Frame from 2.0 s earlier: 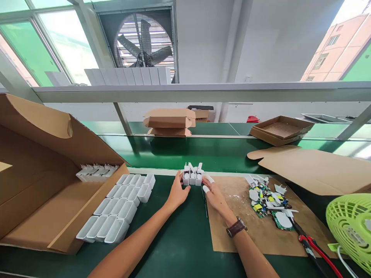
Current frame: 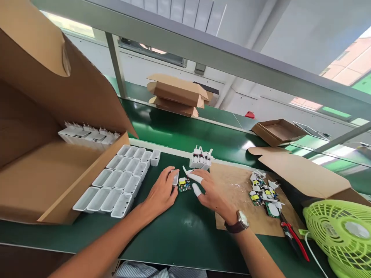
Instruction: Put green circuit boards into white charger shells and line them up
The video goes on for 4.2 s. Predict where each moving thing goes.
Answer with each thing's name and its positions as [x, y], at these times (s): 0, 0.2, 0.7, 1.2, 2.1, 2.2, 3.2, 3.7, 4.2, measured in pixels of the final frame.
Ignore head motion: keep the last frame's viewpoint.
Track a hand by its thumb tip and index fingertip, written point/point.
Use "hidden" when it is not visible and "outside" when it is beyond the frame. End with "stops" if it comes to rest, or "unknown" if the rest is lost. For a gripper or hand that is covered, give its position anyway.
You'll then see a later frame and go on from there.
white charger shell: [175, 178] [176, 178] [175, 181] [173, 180] [174, 184] [175, 184] [180, 186] stops
green circuit board with plug: [185, 185] [182, 185] [186, 183] [185, 183] [199, 177] [199, 177] [191, 186] stops
left hand: [173, 185]/[179, 170] [172, 185]/[179, 169] [176, 184]/[179, 167] [174, 184]/[177, 167] [183, 187]/[182, 177] [182, 187]/[181, 174] [178, 188]/[186, 171] stops
right hand: [196, 184]/[185, 174] [193, 190]/[182, 179] [189, 188]/[186, 174] [192, 190]/[187, 174] [205, 186]/[206, 171] [205, 186]/[207, 172] [200, 195]/[198, 179] stops

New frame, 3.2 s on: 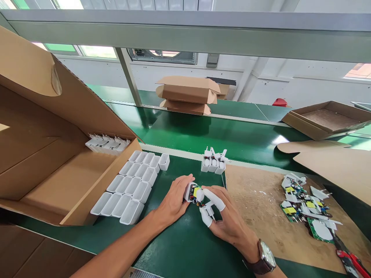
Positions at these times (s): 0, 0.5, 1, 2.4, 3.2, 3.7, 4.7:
left hand: [187, 195]/[193, 177] [188, 196]/[194, 177] [188, 196]/[194, 177] [195, 198]/[185, 170] [191, 190]/[188, 175] [191, 190]/[187, 174] [194, 199]/[191, 176]
right hand: [209, 205]/[203, 189] [208, 204]/[203, 186] [208, 204]/[202, 187] [204, 200]/[194, 195] [203, 199]/[193, 187] [202, 199]/[195, 191] [204, 192]/[196, 185]

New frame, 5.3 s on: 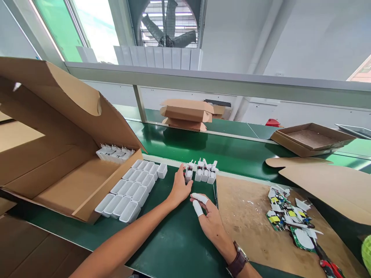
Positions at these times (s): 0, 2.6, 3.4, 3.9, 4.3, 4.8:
white charger shell: [162, 170] [180, 193] [179, 190] [179, 190] [179, 193] [183, 195]
green circuit board with plug: hidden [203, 210] [190, 206] [190, 205] [196, 188] [190, 192]
left hand: [190, 180]/[185, 163] [179, 198]/[181, 186] [180, 193]/[181, 180] [177, 195]/[180, 177] [173, 200]/[184, 183] [183, 200]/[184, 179]
right hand: [195, 201]/[190, 194] [208, 202]/[205, 194] [198, 218]/[190, 201] [200, 209]/[190, 193] [201, 195]/[203, 180] [199, 202]/[196, 187]

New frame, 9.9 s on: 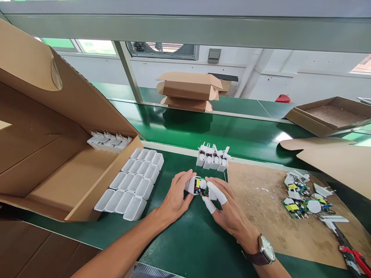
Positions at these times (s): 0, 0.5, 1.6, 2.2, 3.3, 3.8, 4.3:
white charger shell: [191, 185] [197, 192] [198, 187] [194, 187] [197, 186] [202, 193] [192, 188]
left hand: [191, 189]/[194, 171] [196, 198]/[196, 174] [198, 195]/[190, 169] [191, 188]/[192, 174] [194, 186]/[189, 169] [198, 198]/[196, 176] [193, 191]/[190, 171]
right hand: [209, 196]/[208, 179] [202, 201]/[203, 183] [208, 197]/[198, 190] [203, 197]/[193, 186] [204, 196]/[197, 187] [206, 188]/[197, 182] [203, 193]/[197, 185]

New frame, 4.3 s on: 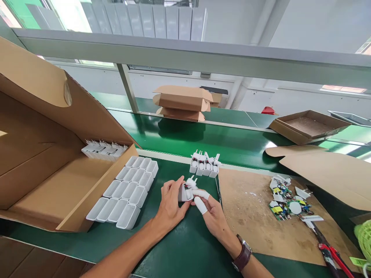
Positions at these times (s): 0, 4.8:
white charger shell: [185, 193] [146, 137]
white charger shell: [128, 217] [182, 186]
right hand: [195, 197]/[189, 190] [208, 197]/[199, 183]

